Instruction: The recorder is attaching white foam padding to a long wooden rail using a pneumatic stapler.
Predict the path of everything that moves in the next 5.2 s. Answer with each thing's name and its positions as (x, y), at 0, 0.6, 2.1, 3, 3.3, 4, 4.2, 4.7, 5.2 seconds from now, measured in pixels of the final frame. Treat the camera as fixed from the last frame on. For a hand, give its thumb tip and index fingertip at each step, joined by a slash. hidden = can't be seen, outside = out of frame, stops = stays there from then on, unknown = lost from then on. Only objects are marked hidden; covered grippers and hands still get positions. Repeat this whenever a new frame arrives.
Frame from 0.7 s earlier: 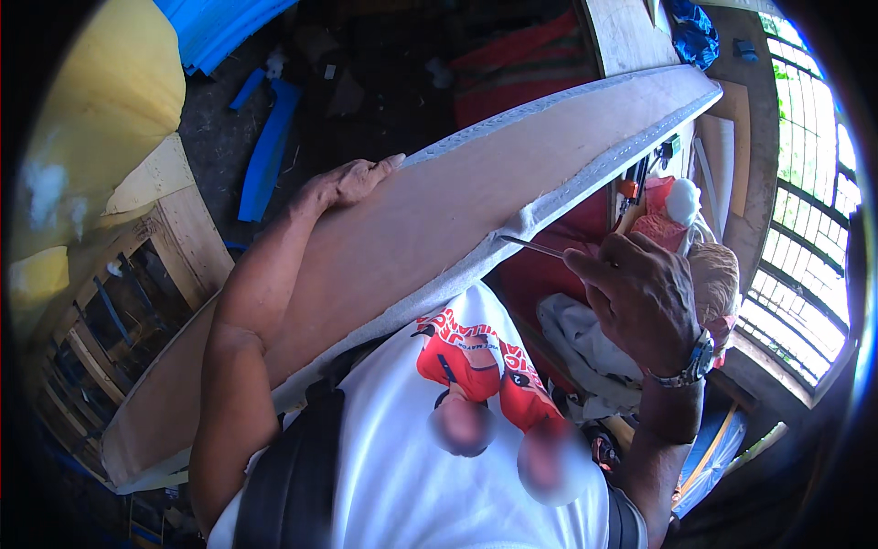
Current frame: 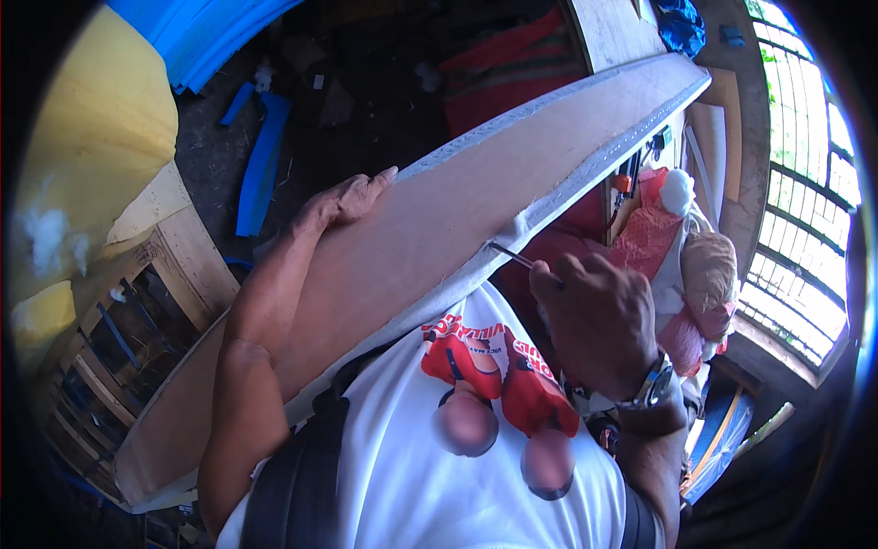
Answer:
long wooden rail with white padding: (416, 247) (408, 249) (413, 246) (419, 245) (425, 243) (437, 239) (436, 240) (437, 237) (543, 208)
thin metal screwdriver: (530, 265) (536, 273) (537, 288) (537, 255) (545, 261) (578, 266) (578, 255) (568, 271) (614, 259)
left hand: (393, 167)/(390, 204) (385, 169)/(384, 205) (395, 170)/(391, 204) (401, 165)/(396, 201) (406, 166)/(402, 202) (422, 163)/(411, 195) (421, 161)/(412, 194) (420, 164)/(411, 195) (504, 210)/(493, 199)
right hand: (554, 302)/(552, 281) (574, 308)/(559, 281) (547, 316)/(544, 299) (564, 289)/(565, 279) (574, 289)/(565, 276) (603, 295)/(595, 272) (608, 282)/(601, 267) (582, 294)/(580, 280) (606, 272)/(601, 269)

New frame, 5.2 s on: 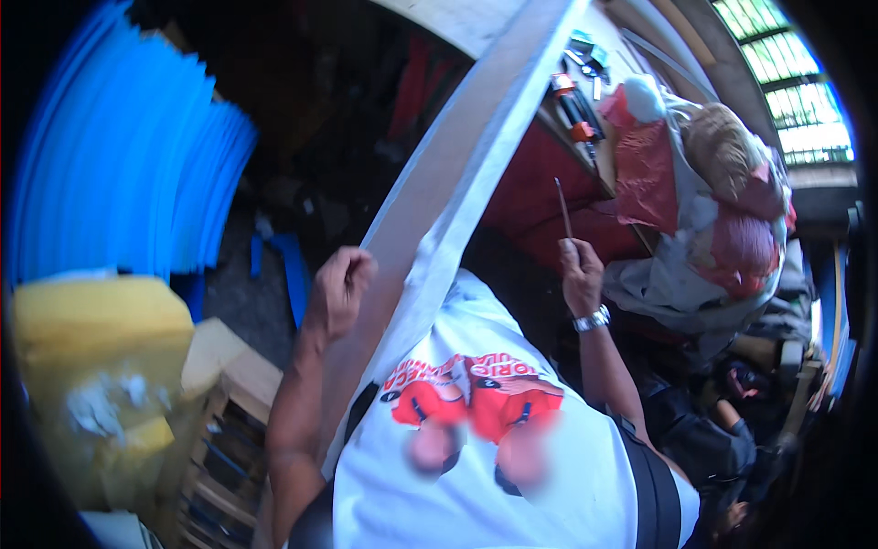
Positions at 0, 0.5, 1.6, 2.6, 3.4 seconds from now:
long wooden rail with white padding: (418, 240) (479, 167) (424, 251) (438, 240) (408, 243)
thin metal screwdriver: (567, 225) (579, 131) hidden hidden hidden
left hand: (374, 268)/(366, 263) (428, 273)/(422, 270) (411, 271)/(401, 273) (420, 247)/(389, 259) (408, 239)/(391, 258)
right hand: (564, 245)/(560, 245) (572, 136)/(574, 132) (517, 152)/(520, 126) (503, 214)/(493, 180) (427, 222)/(404, 225)

